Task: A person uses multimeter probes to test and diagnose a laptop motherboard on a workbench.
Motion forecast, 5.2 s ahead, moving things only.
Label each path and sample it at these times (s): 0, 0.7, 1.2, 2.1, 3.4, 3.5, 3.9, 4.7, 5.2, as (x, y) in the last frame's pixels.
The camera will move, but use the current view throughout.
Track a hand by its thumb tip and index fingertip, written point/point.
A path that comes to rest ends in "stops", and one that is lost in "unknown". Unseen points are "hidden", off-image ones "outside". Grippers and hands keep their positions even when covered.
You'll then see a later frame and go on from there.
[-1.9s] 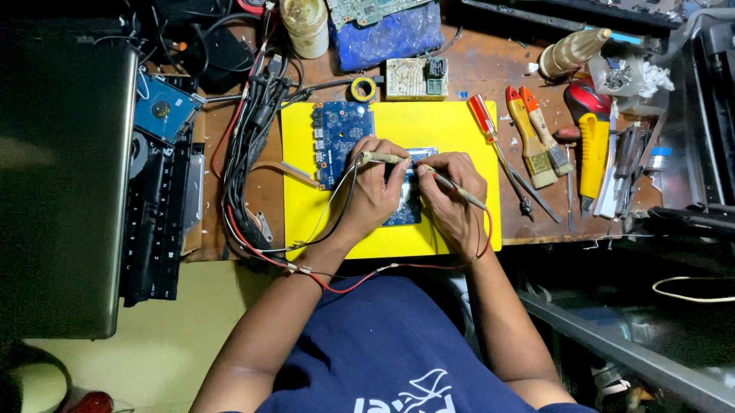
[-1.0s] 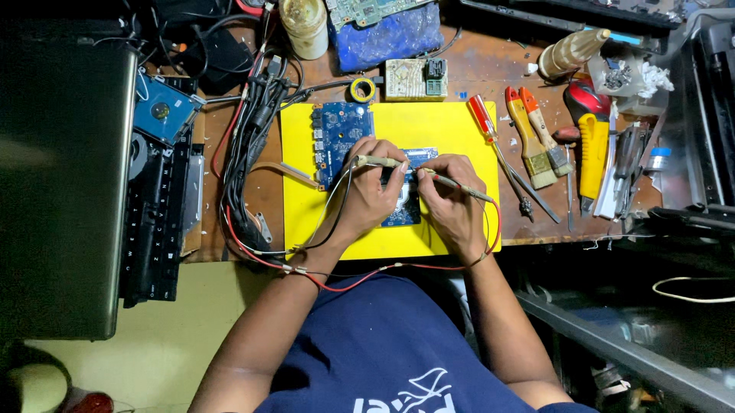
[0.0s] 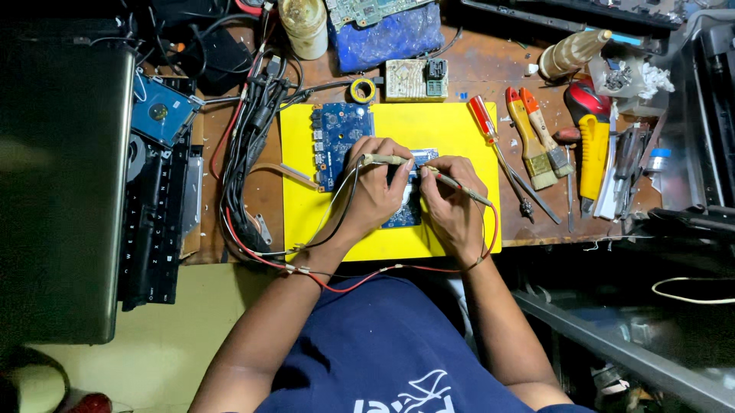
multimeter probe with red lead: (457, 187) (458, 186) (457, 186) (461, 192) (416, 187) (397, 178) (380, 173) stops
multimeter probe with black lead: (385, 159) (384, 160) (385, 160) (288, 173) (316, 201) (322, 201) (343, 214) stops
left hand: (409, 163)/(408, 158) (409, 162)/(409, 160) (409, 162)/(409, 159) (313, 145)/(310, 136) (335, 183)/(337, 179) (337, 185)/(339, 182) (343, 190)/(348, 186) stops
right hand: (426, 169)/(425, 168) (427, 168)/(427, 168) (426, 168)/(426, 169) (449, 162)/(447, 148) (393, 168)/(403, 153) (371, 164)/(379, 152) (356, 163)/(360, 155) stops

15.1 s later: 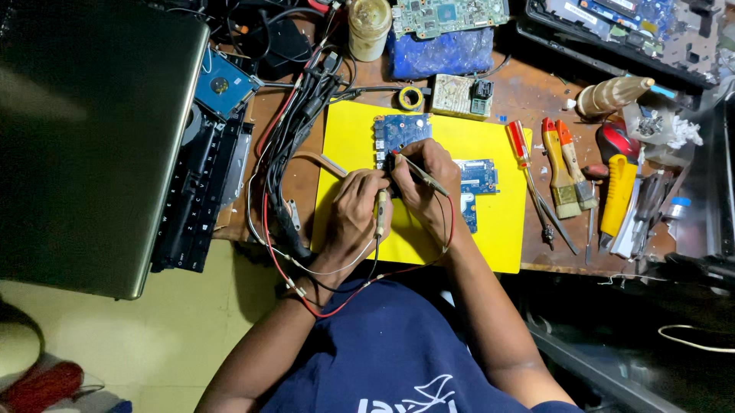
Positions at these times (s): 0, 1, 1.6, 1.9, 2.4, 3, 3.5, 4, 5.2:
multimeter probe with red lead: (421, 173) (516, 185) (523, 205) (525, 208) (526, 210) (512, 208) (527, 215) (533, 222) (447, 225)
multimeter probe with black lead: (381, 212) (380, 211) (380, 204) (373, 200) (369, 197) (387, 203) (381, 221) (358, 215) (357, 209)
left hand: (383, 191)/(388, 187) (385, 190)/(390, 186) (387, 186)/(389, 172) (385, 186)/(381, 164) (387, 183)/(372, 156) (401, 179)/(384, 153) (403, 189)/(377, 152) (393, 183)/(377, 153) (392, 185)/(382, 155)
right hand: (400, 158)/(404, 158) (503, 154)/(503, 148) (525, 165)/(518, 159) (524, 167)/(517, 159) (525, 171)/(518, 163) (521, 176)/(512, 172) (514, 177)/(529, 168) (522, 182)/(538, 173) (430, 196)/(437, 187)

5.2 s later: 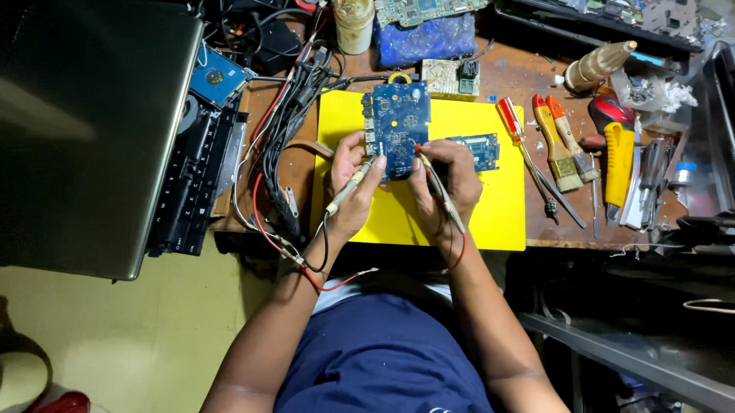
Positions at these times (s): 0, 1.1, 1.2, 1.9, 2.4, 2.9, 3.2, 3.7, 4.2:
multimeter probe with red lead: (440, 188) (414, 181) stops
right hand: (420, 160)/(426, 150) (391, 152)/(395, 146) (391, 152)/(395, 146) (389, 152)/(394, 146) (389, 151)/(394, 146) (389, 153)/(394, 146) (393, 150)/(397, 140) (389, 148)/(392, 137) (386, 149)/(390, 138)

